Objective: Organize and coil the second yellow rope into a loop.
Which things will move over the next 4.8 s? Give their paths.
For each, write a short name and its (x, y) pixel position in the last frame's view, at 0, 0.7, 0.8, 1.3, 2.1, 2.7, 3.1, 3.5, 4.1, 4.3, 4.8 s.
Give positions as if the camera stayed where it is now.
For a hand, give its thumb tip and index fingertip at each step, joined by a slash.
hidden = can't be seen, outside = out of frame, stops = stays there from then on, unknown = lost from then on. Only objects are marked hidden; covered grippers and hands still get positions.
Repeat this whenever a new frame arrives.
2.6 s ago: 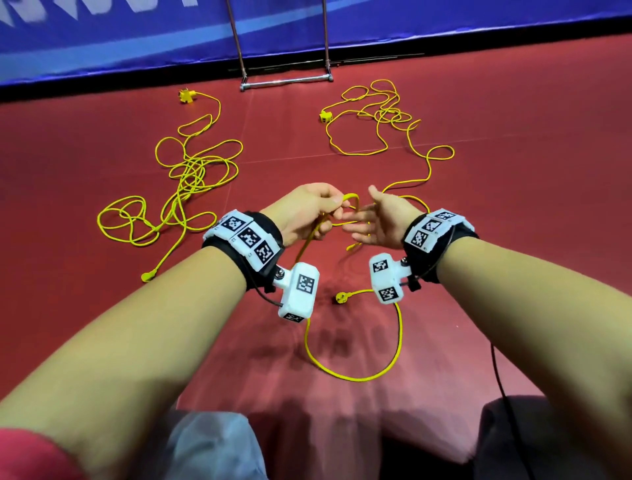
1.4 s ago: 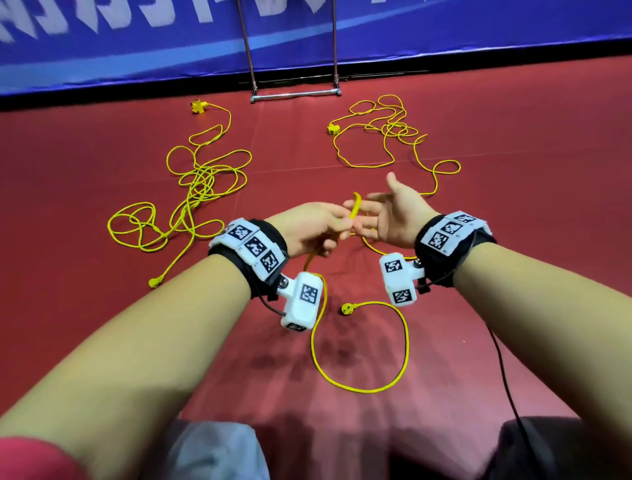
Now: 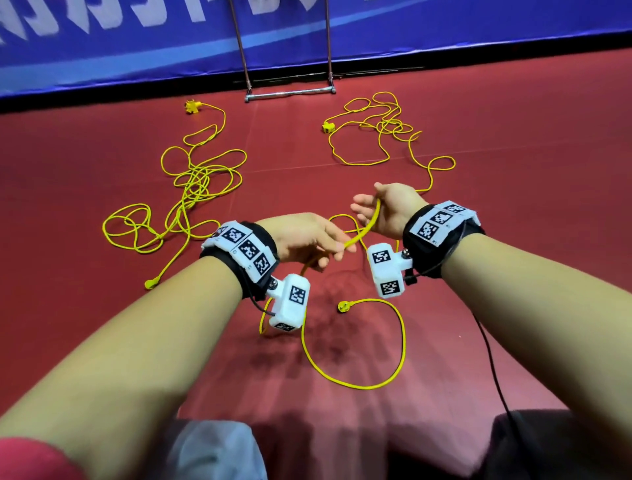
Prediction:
yellow extension cord: (366, 229) (301, 247) (297, 222) (360, 211) (346, 196) (309, 228) (337, 188) (356, 219) (310, 240) (350, 199) (317, 217)
left hand: (341, 250)/(352, 253) (293, 189)/(301, 189) (304, 190)/(315, 188) (320, 227)/(336, 226) (335, 206)/(350, 210) (304, 184)/(312, 202) (330, 206)/(343, 207) (333, 228)/(339, 227) (318, 199)/(327, 190) (341, 206)/(347, 211) (309, 190)/(321, 204)
right hand: (375, 189)/(360, 193) (322, 252)/(310, 256) (327, 212)/(323, 231) (359, 194)/(354, 186) (373, 175)/(364, 189) (326, 243)/(309, 243) (363, 183)/(351, 198) (357, 200)/(347, 202) (342, 216)/(334, 225) (369, 183)/(351, 201) (336, 233)/(318, 225)

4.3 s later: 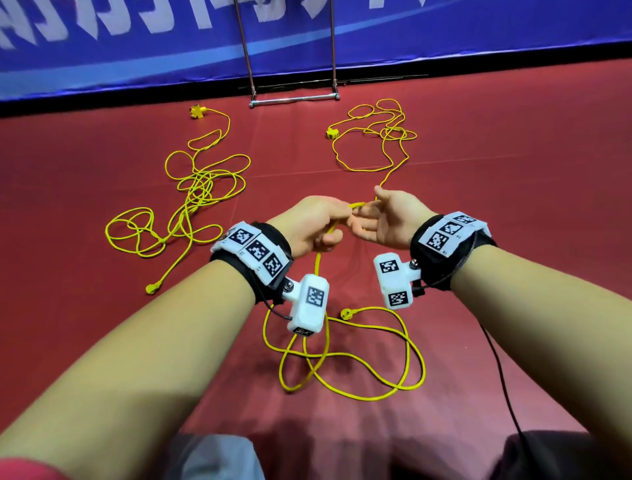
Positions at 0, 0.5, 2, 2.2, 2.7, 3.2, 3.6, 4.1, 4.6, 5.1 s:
yellow extension cord: (355, 206) (322, 224) (319, 247) (319, 236) (370, 246) (324, 238) (359, 227) (339, 230) (335, 235) (343, 181)
left hand: (346, 213)/(353, 218) (314, 196)/(326, 211) (315, 218)/(325, 222) (328, 220)/(338, 219) (340, 243)/(347, 245) (317, 211)/(328, 215) (357, 240)/(356, 243) (330, 209)/(331, 218) (323, 205)/(330, 205) (338, 193)/(345, 192)
right hand: (374, 190)/(357, 208) (341, 240)/(322, 232) (347, 273)/(317, 269) (363, 252)/(341, 247) (366, 226)/(358, 218) (343, 261)/(327, 260) (357, 208)/(361, 216) (336, 240)/(338, 230) (376, 236)/(362, 231) (370, 194)/(354, 215)

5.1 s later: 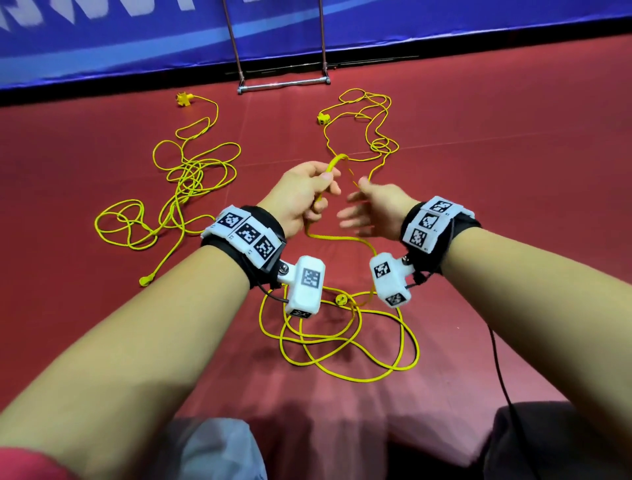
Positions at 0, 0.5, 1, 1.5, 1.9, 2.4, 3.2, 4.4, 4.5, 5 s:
yellow extension cord: (333, 164) (359, 216) (332, 185) (363, 221) (317, 222) (348, 202) (319, 226) (305, 232) (305, 234) (356, 206)
left hand: (328, 177)/(335, 176) (328, 213)/(339, 212) (326, 191)/(338, 199) (343, 244)/(353, 250) (302, 188)/(310, 201) (337, 213)/(349, 218) (304, 202)/(303, 208) (292, 191)/(303, 200) (292, 199)/(305, 200) (349, 217)/(362, 223)
right hand: (361, 178)/(346, 199) (354, 191)/(342, 178) (340, 238)/(326, 240) (376, 188)/(371, 186) (338, 239)/(317, 230) (379, 178)/(364, 198) (337, 235)/(315, 224) (321, 250)/(305, 244) (322, 255)/(308, 249) (358, 186)/(357, 194)

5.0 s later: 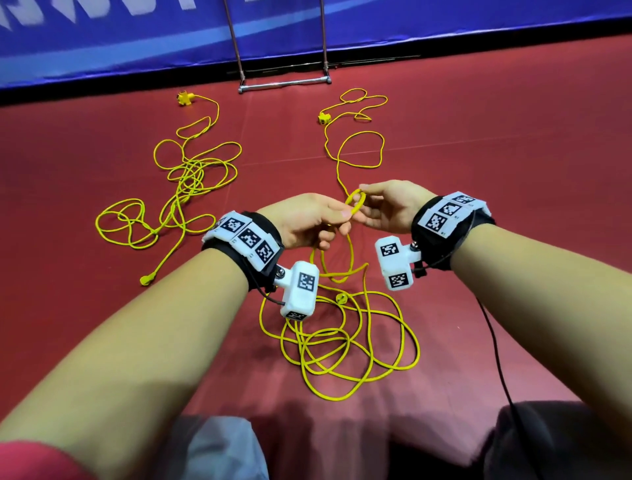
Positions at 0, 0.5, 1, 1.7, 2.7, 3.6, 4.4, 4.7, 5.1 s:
yellow extension cord: (357, 206) (329, 197) (333, 206) (341, 220) (363, 205) (352, 166) (316, 191) (336, 157) (348, 177)
left hand: (350, 216)/(363, 223) (319, 200)/(321, 196) (329, 212)/(327, 213) (280, 179)/(291, 176) (348, 226)/(354, 223) (345, 178)/(360, 191) (284, 156)/(303, 167) (333, 170)/(347, 173) (320, 187)/(326, 190)
right hand: (359, 186)/(358, 194) (348, 205)/(332, 199) (342, 197)/(339, 207) (378, 219)/(377, 230) (374, 169)/(367, 177) (374, 152)/(362, 174) (344, 204)/(318, 195) (348, 165)/(341, 182) (346, 187)/(333, 177)

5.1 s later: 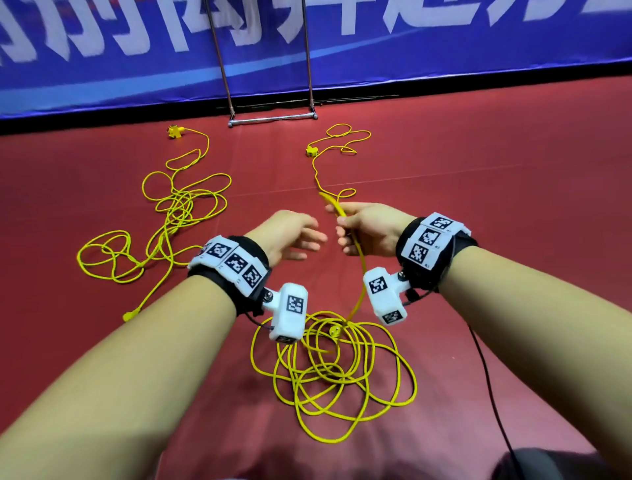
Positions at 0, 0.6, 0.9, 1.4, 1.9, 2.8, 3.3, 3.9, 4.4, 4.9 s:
yellow extension cord: (342, 213) (338, 207) (360, 251) (316, 257) (362, 253) (360, 242) (315, 255) (355, 251) (358, 264) (313, 263)
left hand: (315, 223)/(321, 226) (333, 219)/(346, 224) (335, 273)/(354, 264) (317, 216)/(325, 215) (328, 260)/(350, 253) (356, 265)/(367, 266) (304, 216)/(317, 225) (350, 252)/(354, 259) (309, 230)/(306, 245) (329, 227)/(336, 229)
right hand: (340, 222)/(327, 213) (358, 204)/(347, 223) (363, 216)/(356, 215) (340, 267)/(326, 266) (359, 221)/(354, 222) (359, 218)/(357, 227) (328, 279)/(314, 275) (356, 232)/(353, 236) (340, 240)/(324, 239) (344, 251)/(335, 258)

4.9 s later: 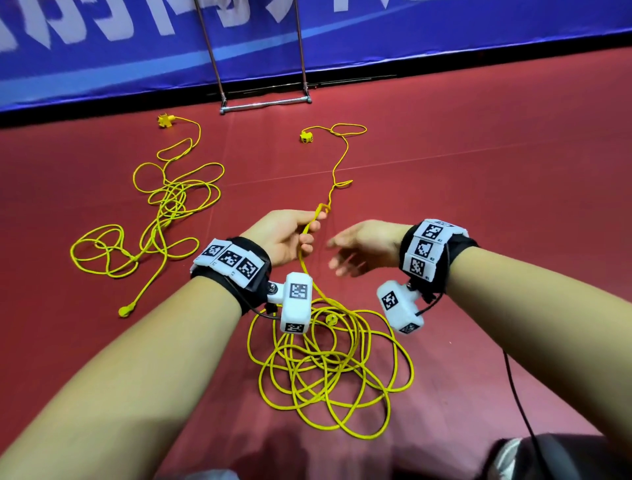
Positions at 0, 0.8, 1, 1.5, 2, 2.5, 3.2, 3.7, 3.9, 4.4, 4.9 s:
yellow extension cord: (302, 253) (322, 227) (306, 250) (321, 238) (362, 251) (316, 238) (359, 228) (361, 254) (326, 225) (334, 221) (358, 251)
left hand: (318, 215)/(326, 218) (303, 213)/(313, 223) (299, 210)/(311, 220) (329, 224)/(338, 223) (349, 266)/(363, 264) (298, 211)/(308, 218) (347, 242)/(357, 244) (336, 254)/(347, 252) (306, 213)/(314, 220) (332, 234)/(342, 228) (334, 237)/(337, 240)
right hand: (334, 240)/(326, 248) (327, 240)/(311, 238) (323, 266)/(309, 269) (350, 217)/(344, 227) (359, 217)/(354, 214) (333, 255)/(313, 246) (365, 219)/(353, 226) (349, 214)/(337, 212) (333, 237)/(320, 235) (345, 222)/(341, 235) (354, 223)/(345, 221)

